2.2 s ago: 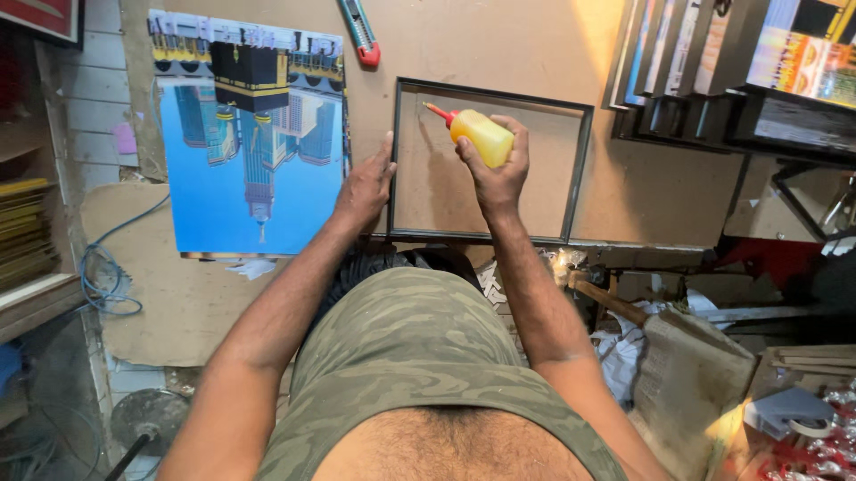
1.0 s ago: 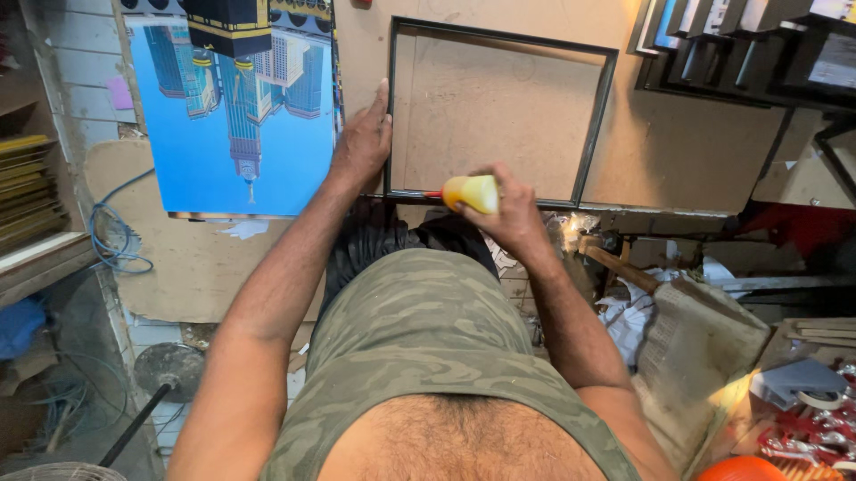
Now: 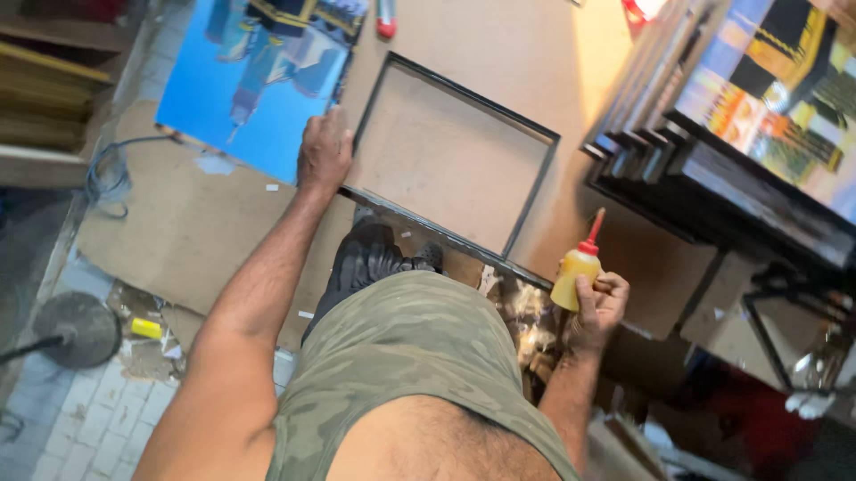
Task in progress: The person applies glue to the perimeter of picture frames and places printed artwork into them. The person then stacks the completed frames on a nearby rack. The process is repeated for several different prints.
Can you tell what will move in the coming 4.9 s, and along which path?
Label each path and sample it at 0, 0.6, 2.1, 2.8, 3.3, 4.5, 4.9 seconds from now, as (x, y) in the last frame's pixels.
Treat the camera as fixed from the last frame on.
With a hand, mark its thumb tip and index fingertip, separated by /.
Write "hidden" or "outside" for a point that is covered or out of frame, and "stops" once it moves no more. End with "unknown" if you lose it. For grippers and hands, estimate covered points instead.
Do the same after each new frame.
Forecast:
yellow glue bottle with red nozzle: (576, 274) (578, 241) stops
blue Kaaba and clock tower print: (267, 67) (272, 70) (333, 39) (440, 168) (448, 164) (451, 167) (456, 163)
left hand: (349, 127)/(336, 99) (174, 115)/(140, 91) (266, 150)/(282, 125) (341, 178)/(342, 149) (358, 181)/(358, 145) (359, 183)/(353, 164) (360, 184)/(354, 161)
right hand: (579, 281)/(600, 275) (556, 254)/(615, 250) (298, 145)/(356, 110) (503, 242)/(520, 219) (515, 229)/(535, 208) (509, 250)/(520, 245) (504, 246)/(518, 240)

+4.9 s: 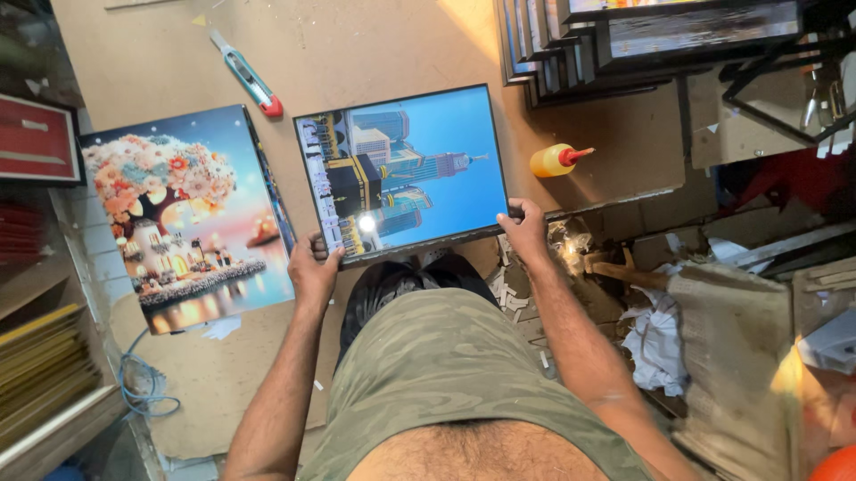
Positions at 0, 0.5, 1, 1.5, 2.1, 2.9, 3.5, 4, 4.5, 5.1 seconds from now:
blue Kaaba and clock tower print: (403, 171) (402, 170) (405, 143) (383, 172) outside outside stops
black picture frame: (403, 174) (403, 171) (407, 144) (385, 173) outside outside stops
left hand: (340, 250)/(321, 236) (344, 251)/(325, 240) (336, 195)/(301, 170) (351, 265)/(340, 252) (431, 210)/(416, 168) outside outside (422, 141)/(403, 135) (456, 142)/(446, 126) (331, 179)/(333, 145)
right hand: (494, 210)/(502, 197) (497, 208)/(508, 201) (433, 234)/(447, 220) (462, 237)/(463, 216) (648, 175)/(664, 126) outside outside outside outside (474, 267)/(488, 235)

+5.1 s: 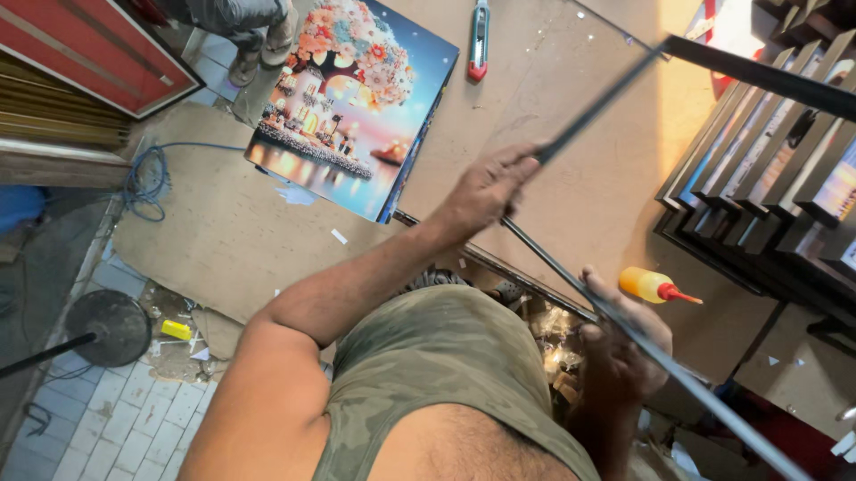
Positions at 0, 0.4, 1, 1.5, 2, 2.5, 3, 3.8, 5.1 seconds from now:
yellow glue bottle with red nozzle: (646, 285) (646, 285) (650, 284) (607, 241) (530, 129) (503, 109) (657, 189) (600, 333) (485, 157)
black picture frame: (722, 227) (529, 188) (529, 197) stops
left hand: (532, 173)/(546, 148) (433, 182)/(431, 158) (424, 214)/(426, 171) (439, 181)/(440, 148) (441, 183)/(443, 150) (436, 187)/(442, 149) (431, 187)/(442, 148) (440, 185)/(443, 151) (434, 177)/(455, 147)
right hand: (606, 331)/(643, 317) (569, 284)/(566, 283) (627, 268)/(669, 274) (612, 244)/(613, 225) (510, 127)/(544, 111) (485, 108)/(514, 94) (640, 182)/(677, 179) (579, 332)/(612, 323) (472, 165)/(499, 148)

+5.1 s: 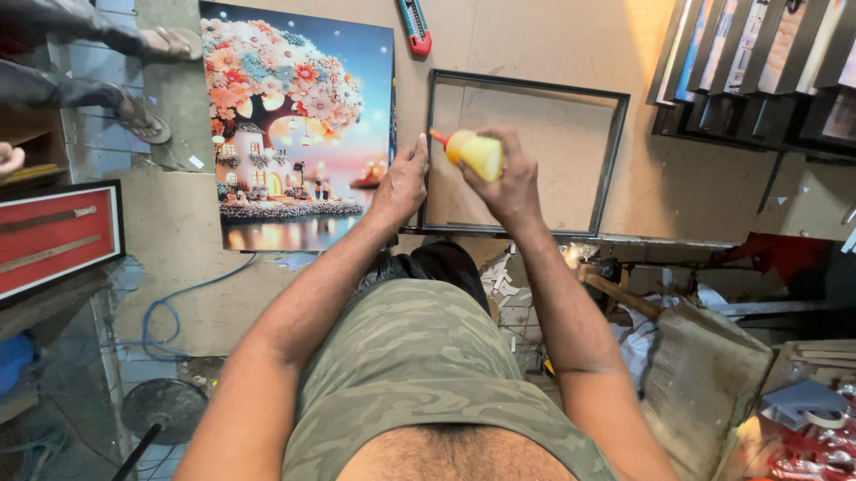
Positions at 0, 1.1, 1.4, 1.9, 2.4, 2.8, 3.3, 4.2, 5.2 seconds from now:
yellow glue bottle with red nozzle: (475, 154) (646, 248) (685, 255) (672, 193) stops
blossom tree house print: (300, 131) (300, 131) (300, 131) (300, 131) (304, 127) (309, 128) (307, 132) (367, 133) (409, 135)
left hand: (415, 174)/(422, 133) (425, 166)/(421, 130) (417, 166)/(414, 136) (291, 199)/(268, 181) (236, 223)/(210, 207) (244, 232)/(221, 215) (235, 228)/(217, 222) (357, 300)/(338, 254) (419, 296)/(425, 277)
right hand: (459, 161)/(482, 132) (634, 252)/(662, 234) (715, 274)/(716, 252) (661, 200)/(711, 180) (528, 231)/(533, 222) (380, 254)/(387, 232) (384, 249)/(394, 230) (395, 265)/(386, 239) (435, 290)/(436, 266)

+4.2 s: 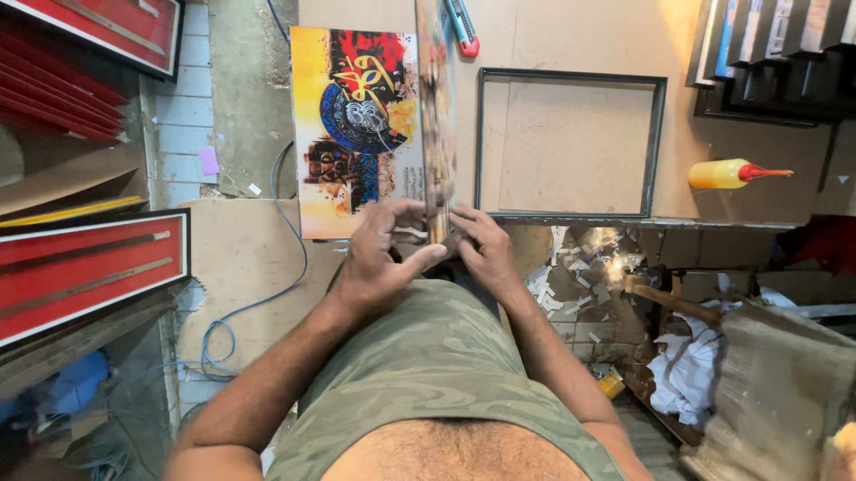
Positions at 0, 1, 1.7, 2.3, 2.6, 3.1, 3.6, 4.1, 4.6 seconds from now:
blossom tree house print: (436, 114) (479, 105) (514, 104) (463, 147) (501, 161) (544, 144) stops
purple print of white roses in a vase: hidden hidden (392, 110) (350, 111) stops
left hand: (438, 251)/(421, 208) (495, 245)/(501, 224) (358, 175)/(326, 142) (286, 127)/(379, 106) (433, 166)/(432, 127) (495, 150)/(477, 131) (496, 150)/(486, 123) (500, 156)/(479, 125) (478, 203)/(470, 184)
right hand: (461, 236)/(452, 212) (509, 239)/(508, 219) (540, 208)/(547, 189) (602, 242)/(598, 224) (601, 263)/(647, 196) (653, 208)/(666, 182) (656, 194)/(668, 167) (653, 195)/(664, 166) (639, 202)/(649, 186)

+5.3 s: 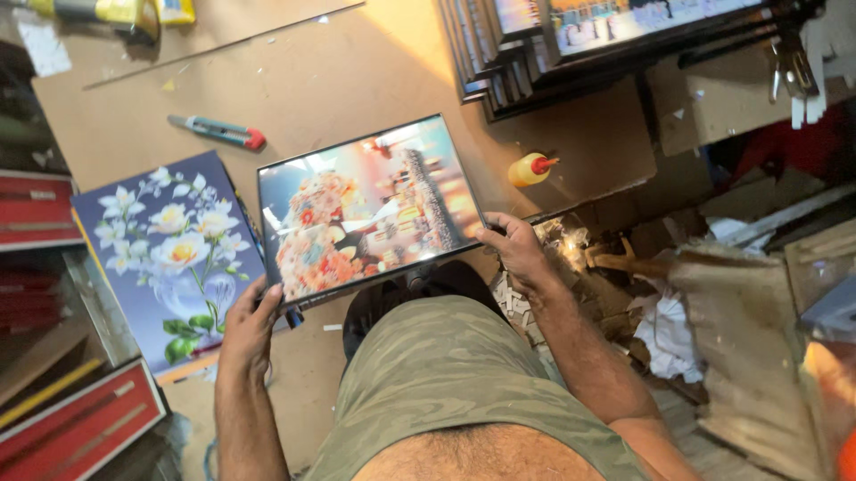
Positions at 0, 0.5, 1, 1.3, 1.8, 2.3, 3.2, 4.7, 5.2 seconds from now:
black picture frame: (370, 214) outside outside outside stops
blossom tree house print: (370, 211) outside outside outside stops
purple print of white roses in a vase: (174, 261) (174, 261) (174, 261) (174, 261) (188, 249) (285, 245) (521, 181) outside outside
left hand: (277, 291)/(277, 276) (393, 121)/(378, 83) (482, 5)/outside (377, 132)/(355, 128) (283, 260)/(221, 260) (219, 321)/(195, 316) (450, 260)/(457, 221) (588, 224)/(576, 209) (567, 237)/(563, 246)
right hand: (475, 232)/(472, 218) (762, 78)/(771, 36) outside (807, 28)/(782, 32) (454, 211)/(456, 210) (337, 272)/(335, 268) (566, 356)/(560, 322) outside (825, 27)/(822, 29)

